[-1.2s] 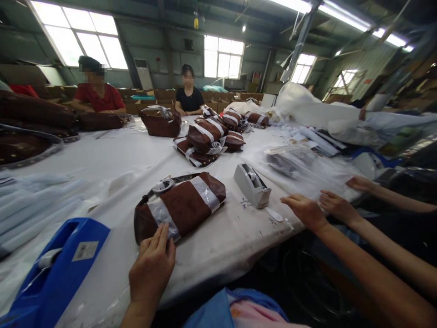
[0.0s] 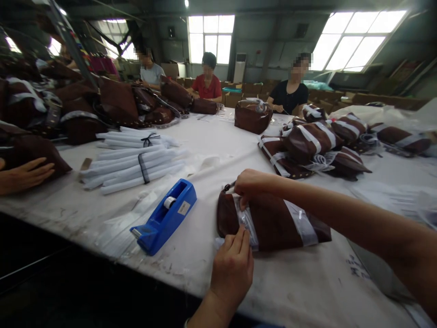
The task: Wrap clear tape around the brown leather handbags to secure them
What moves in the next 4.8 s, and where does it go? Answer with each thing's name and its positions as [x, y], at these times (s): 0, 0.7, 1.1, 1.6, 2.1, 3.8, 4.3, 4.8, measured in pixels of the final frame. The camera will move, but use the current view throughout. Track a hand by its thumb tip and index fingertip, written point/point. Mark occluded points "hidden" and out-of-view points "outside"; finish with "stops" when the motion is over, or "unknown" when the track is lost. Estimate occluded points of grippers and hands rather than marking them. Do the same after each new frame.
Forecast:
brown leather handbag with two white bands: [272, 221] [281, 222] [276, 220] [297, 251] [356, 152] outside stops
plain brown leather handbag with zipper: [31, 153] [31, 153] [31, 153] [31, 153] [31, 153] [216, 134] [264, 210] [260, 211]
left hand: [247, 250]/[250, 230] [247, 253]/[252, 235] [226, 223]/[210, 207] [217, 231]/[205, 210] [211, 210]/[208, 197] [221, 130]/[221, 124] [292, 113]/[271, 134] [259, 240]/[261, 209]
right hand: [240, 208]/[244, 197] [254, 203]/[250, 188] [303, 207]/[307, 197] [347, 258]/[311, 229] [424, 174]/[407, 170] unknown

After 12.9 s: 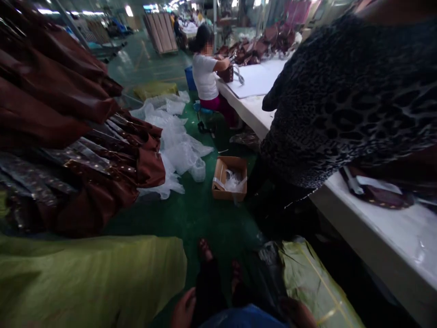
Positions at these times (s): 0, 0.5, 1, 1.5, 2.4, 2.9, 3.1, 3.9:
open cardboard box: [230, 179] [230, 179] [231, 175] [223, 190] [225, 195] stops
bunch of translucent white wrapping strips: [234, 183] [234, 183] [234, 183] [234, 183] [229, 199] [229, 199] [229, 198] [227, 201]
left hand: [198, 285]/[199, 281] [202, 204]/[204, 206] [214, 210]/[216, 215] [216, 198]/[218, 197] [224, 201]/[225, 201] [225, 206]/[220, 202] [226, 206]/[224, 204] [219, 200]/[218, 201]
right hand: [270, 286]/[274, 288] [229, 207]/[227, 207] [220, 193]/[222, 192] [216, 215]/[216, 214] [227, 209]/[225, 208] [228, 208]/[226, 208] [225, 205]/[223, 203] [227, 207]/[229, 199]

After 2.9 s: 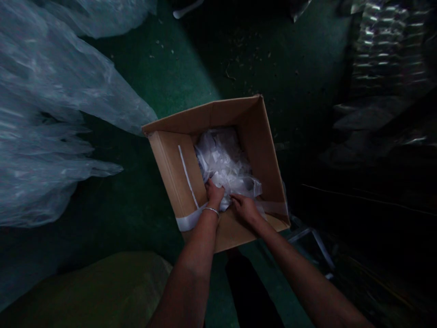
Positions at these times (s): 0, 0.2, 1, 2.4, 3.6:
left hand: [223, 186]/[210, 176] [224, 186]/[218, 178] [208, 178]/[206, 174] [226, 179]/[218, 171] unknown
right hand: [232, 200]/[227, 196] [226, 193]/[220, 186] [227, 187]/[228, 169] [232, 199]/[230, 191] unknown

